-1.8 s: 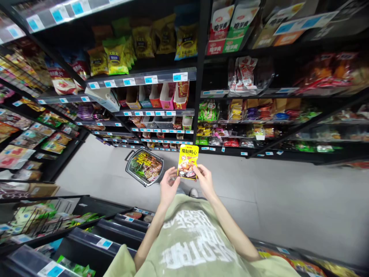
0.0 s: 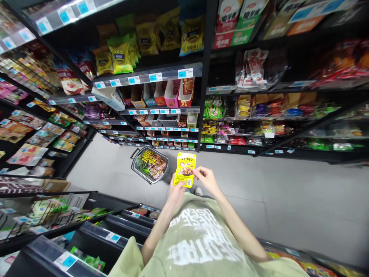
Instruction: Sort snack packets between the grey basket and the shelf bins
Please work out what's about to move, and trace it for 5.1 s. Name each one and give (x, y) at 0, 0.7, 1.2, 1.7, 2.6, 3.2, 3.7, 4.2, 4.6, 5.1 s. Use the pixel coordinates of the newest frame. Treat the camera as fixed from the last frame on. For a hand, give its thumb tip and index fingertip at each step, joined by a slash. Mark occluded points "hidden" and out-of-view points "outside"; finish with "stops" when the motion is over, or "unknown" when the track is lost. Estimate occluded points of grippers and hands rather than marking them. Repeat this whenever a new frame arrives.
yellow snack packet: (185, 169) (186, 170) (186, 170) (186, 169) (186, 169) (189, 164) (195, 170) stops
left hand: (186, 181)/(181, 172) (188, 181)/(183, 173) (188, 182)/(184, 172) (188, 181)/(183, 171) (186, 176)/(183, 168) (186, 177)/(184, 179) (192, 185)/(197, 184) stops
right hand: (193, 170)/(194, 176) (194, 169)/(195, 176) (194, 170)/(195, 176) (193, 170)/(194, 172) (193, 171)/(193, 171) (194, 170)/(190, 169) (200, 166)/(197, 169) (200, 166)/(197, 167) (201, 165)/(199, 167) (202, 165)/(200, 167)

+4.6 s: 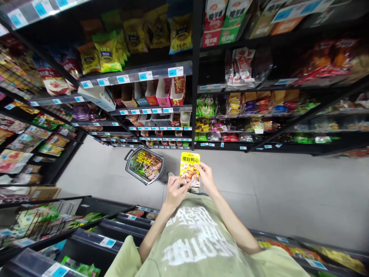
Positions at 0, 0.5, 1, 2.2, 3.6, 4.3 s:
left hand: (188, 185)/(192, 184) (188, 184)/(193, 183) (187, 182)/(193, 182) (188, 183)/(194, 183) (179, 179)/(179, 176) (185, 178)/(184, 177)

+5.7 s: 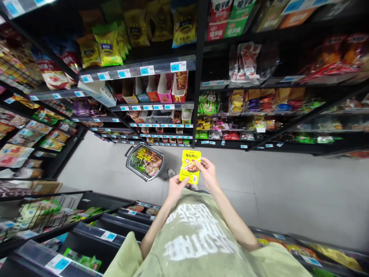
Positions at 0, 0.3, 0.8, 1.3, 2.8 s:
left hand: (189, 178)/(189, 177) (190, 178)/(190, 177) (191, 178)/(190, 177) (190, 178)/(189, 177) (174, 171)/(184, 171)
right hand: (195, 162)/(196, 159) (196, 162)/(196, 159) (193, 164)/(194, 159) (192, 165)/(194, 162) (188, 165)/(191, 163)

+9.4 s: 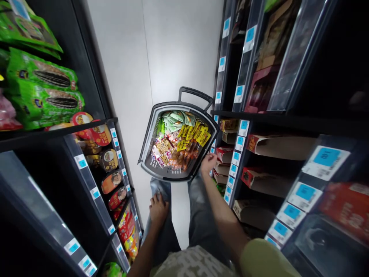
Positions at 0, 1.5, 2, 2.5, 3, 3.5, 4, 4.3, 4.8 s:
left hand: (165, 201)/(161, 194) outside unknown

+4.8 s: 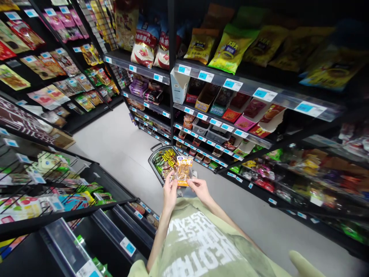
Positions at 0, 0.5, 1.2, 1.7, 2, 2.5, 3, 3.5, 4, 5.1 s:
left hand: (177, 179)/(174, 172) (178, 181)/(172, 173) (178, 181)/(173, 173) (178, 182)/(173, 173) (179, 182)/(175, 174) (182, 184)/(180, 175) (188, 187)/(180, 173) (187, 187)/(178, 172) (185, 185)/(178, 174) (184, 176)/(178, 170)
right hand: (188, 181)/(187, 188) (188, 183)/(185, 182) (190, 183)/(187, 183) (189, 183)/(187, 181) (190, 184)/(189, 183) (191, 186)/(188, 185) (189, 192)/(186, 190) (189, 188)/(190, 196) (188, 186)/(189, 193) (188, 180)/(189, 184)

